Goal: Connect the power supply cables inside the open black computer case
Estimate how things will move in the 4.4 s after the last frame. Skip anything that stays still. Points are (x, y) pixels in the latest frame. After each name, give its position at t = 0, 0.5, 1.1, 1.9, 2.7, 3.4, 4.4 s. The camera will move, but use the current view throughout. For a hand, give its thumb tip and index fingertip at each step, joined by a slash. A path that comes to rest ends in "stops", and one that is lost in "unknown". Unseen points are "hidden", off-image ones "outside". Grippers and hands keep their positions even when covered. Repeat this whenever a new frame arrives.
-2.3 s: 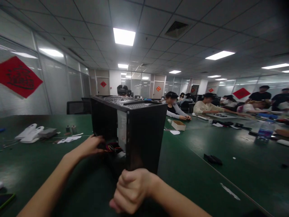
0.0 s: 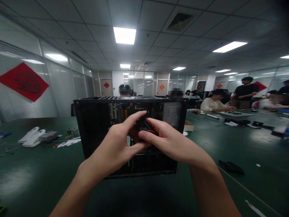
multicolored power cable bundle with connector: (148, 128) (141, 135) (144, 142) (148, 133) (137, 139) (137, 142) (136, 143)
left hand: (148, 143)/(147, 114) (142, 142)/(144, 117) (137, 144)/(143, 121) (136, 130)/(137, 121) (132, 131)/(134, 128) (133, 136)/(135, 134) (133, 136)/(133, 136)
right hand: (139, 134)/(135, 132) (136, 133)/(137, 140) (137, 129)/(140, 143) (139, 122)/(139, 129) (142, 129)/(135, 127) (143, 137)/(141, 136) (143, 139)/(141, 137)

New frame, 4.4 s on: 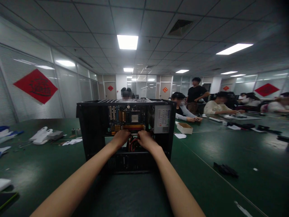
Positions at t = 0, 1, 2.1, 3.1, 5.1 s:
multicolored power cable bundle with connector: (133, 143) (128, 142) (129, 143) (109, 152) (109, 152)
left hand: (130, 137)/(131, 137) (130, 136)/(132, 137) (131, 136)/(133, 138) (124, 147)/(123, 153) unknown
right hand: (139, 140)/(138, 138) (138, 136)/(136, 135) (140, 136)/(138, 136) (149, 154)/(154, 155) unknown

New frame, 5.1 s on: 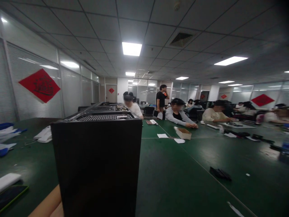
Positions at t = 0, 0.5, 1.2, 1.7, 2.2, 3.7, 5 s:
multicolored power cable bundle with connector: (127, 148) (127, 148) (127, 148) (127, 148) (127, 148) (134, 132) (139, 136)

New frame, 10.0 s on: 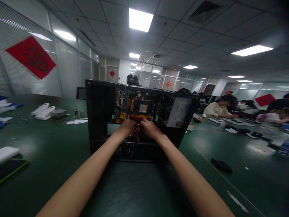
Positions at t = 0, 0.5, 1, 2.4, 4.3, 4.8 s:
open black computer case: (137, 124) (137, 124) (137, 124) (138, 127) (132, 139) (137, 128)
multicolored power cable bundle with connector: (138, 131) (140, 132) (142, 132) (153, 136) stops
left hand: (136, 126)/(137, 127) (136, 126)/(137, 127) (136, 126)/(137, 127) (134, 128)/(130, 130) unknown
right hand: (144, 126)/(141, 127) (144, 127)/(142, 126) (146, 127)/(143, 127) (153, 144)/(157, 145) (106, 165)/(106, 154) (138, 149)/(140, 144)

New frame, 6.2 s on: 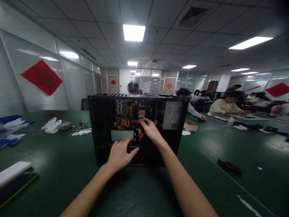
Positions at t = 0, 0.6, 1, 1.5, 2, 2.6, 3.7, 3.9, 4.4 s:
multicolored power cable bundle with connector: (142, 134) (155, 126) (142, 128) (139, 129) (147, 126) (143, 125) (142, 135) stops
left hand: (138, 146)/(135, 140) (155, 125)/(156, 121) (151, 128)/(155, 121) (152, 128)/(152, 117) (149, 125)/(156, 114) (139, 119)/(141, 111) (135, 130)/(137, 128) stops
right hand: (139, 118)/(137, 122) (160, 104)/(153, 115) (157, 106)/(152, 118) (156, 104)/(153, 116) (162, 102)/(156, 113) (148, 115)/(140, 111) (148, 132)/(147, 130) stops

